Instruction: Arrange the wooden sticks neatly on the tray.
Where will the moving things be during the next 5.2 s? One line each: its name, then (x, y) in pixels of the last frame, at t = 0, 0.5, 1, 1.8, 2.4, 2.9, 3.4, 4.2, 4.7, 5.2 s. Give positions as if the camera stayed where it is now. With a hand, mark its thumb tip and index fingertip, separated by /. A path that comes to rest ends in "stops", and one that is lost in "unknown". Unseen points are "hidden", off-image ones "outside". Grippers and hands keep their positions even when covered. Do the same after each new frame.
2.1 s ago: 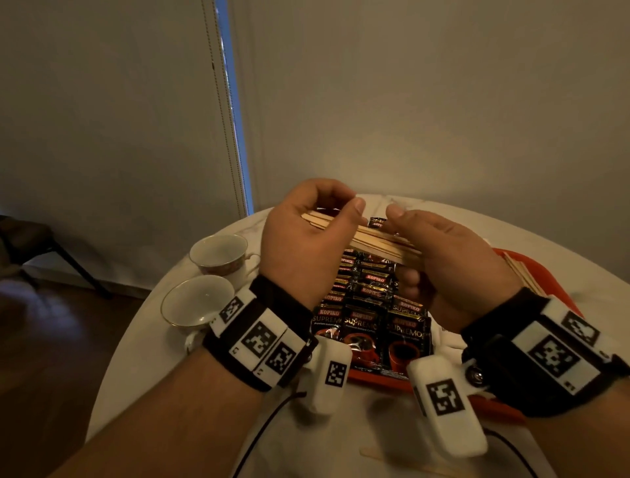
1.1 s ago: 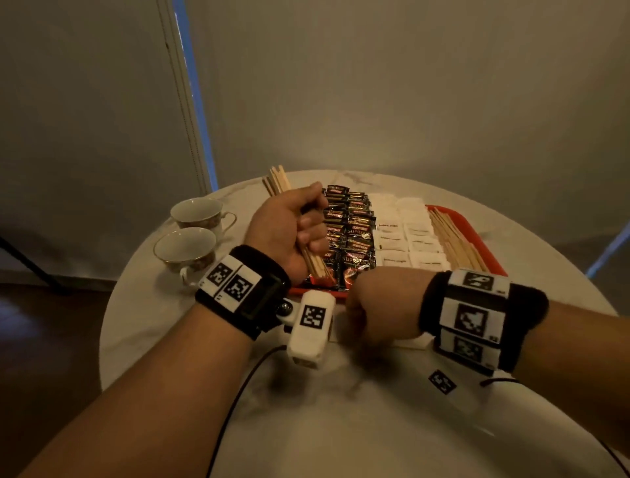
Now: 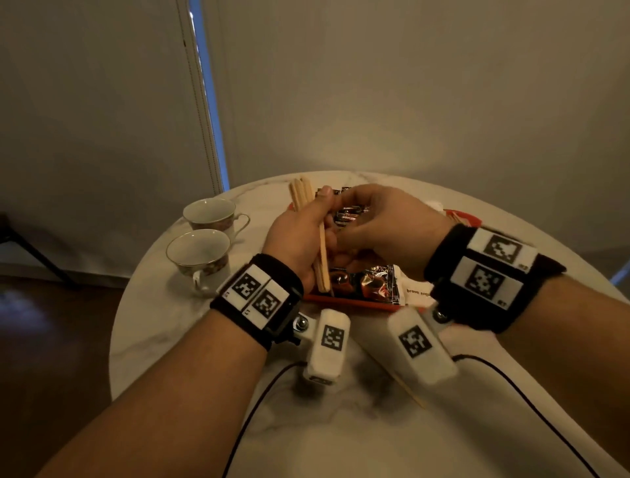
bundle of wooden sticks: (313, 235) (286, 224) (294, 224) (313, 227) (291, 220) (243, 190) (306, 183) (374, 150) stops
single wooden stick: (391, 374) (391, 374) (366, 322) (325, 237) (301, 225) hidden hidden hidden hidden hidden
single wooden stick: hidden hidden hidden (335, 354) (335, 318) (366, 249) (352, 202) hidden hidden hidden
left hand: (330, 188)/(337, 214) (287, 178)/(296, 201) (296, 178)/(302, 200) (338, 179)/(338, 210) (295, 166)/(299, 202) (234, 130)/(250, 168) (316, 136)/(326, 165) (416, 137)/(390, 125) (419, 122)/(400, 67) (383, 103)/(377, 98)
right hand: (331, 245)/(329, 214) (343, 305)/(345, 296) (340, 329)/(343, 314) (341, 185)/(333, 181) (328, 310)/(319, 316) (366, 264)/(361, 262) (343, 192)/(353, 205) (382, 168)/(362, 169) (379, 171)/(371, 174) (391, 150)/(367, 167)

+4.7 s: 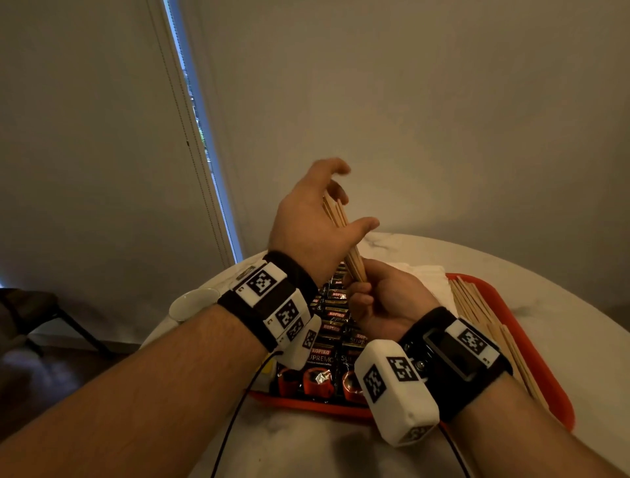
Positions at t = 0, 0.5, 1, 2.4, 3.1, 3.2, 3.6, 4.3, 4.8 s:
bundle of wooden sticks: (345, 239) (333, 238) (439, 251) (466, 312) (474, 316) (474, 315) (483, 315) (395, 261) (395, 261)
red tray of sachets: (404, 335) (404, 335) (404, 335) (404, 335) (404, 335) (404, 335) (404, 335) (392, 336) (374, 320)
left hand: (377, 217)/(348, 171) (342, 199)/(331, 199) (447, 219)/(444, 212) (482, 317)/(461, 296) (492, 323)/(482, 294) (491, 321)/(483, 296) (498, 346)/(490, 312) (399, 417)/(411, 410) (351, 375)/(363, 369)
right hand: (352, 261)/(342, 265) (355, 244)/(330, 265) (434, 249)/(454, 247) (480, 309)/(483, 300) (489, 300)/(491, 301) (498, 304)/(495, 301) (506, 325)/(505, 316) (504, 321)/(503, 341) (470, 293)/(475, 320)

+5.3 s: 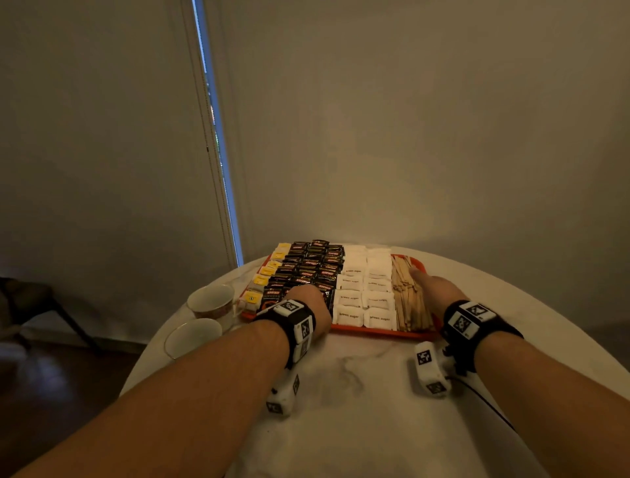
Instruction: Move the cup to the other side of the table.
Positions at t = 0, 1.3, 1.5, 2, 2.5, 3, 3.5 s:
white patterned teacup: (193, 340) (205, 347) (207, 345) (197, 341) (372, 319) (462, 296) (446, 273)
white patterned teacup: (212, 305) (215, 303) (216, 302) (226, 304) (418, 296) (522, 297) (501, 276)
left hand: (324, 322)/(317, 313) (203, 375)/(147, 378) (189, 369)/(155, 383) (157, 340)/(153, 352) (352, 304)/(357, 317) (468, 301)/(479, 307) (460, 283)/(472, 289)
right hand: (412, 264)/(415, 287) (232, 297)/(245, 291) (233, 302)/(239, 303) (246, 304)/(240, 317) (435, 305)/(429, 313) (530, 305)/(529, 312) (507, 282)/(509, 292)

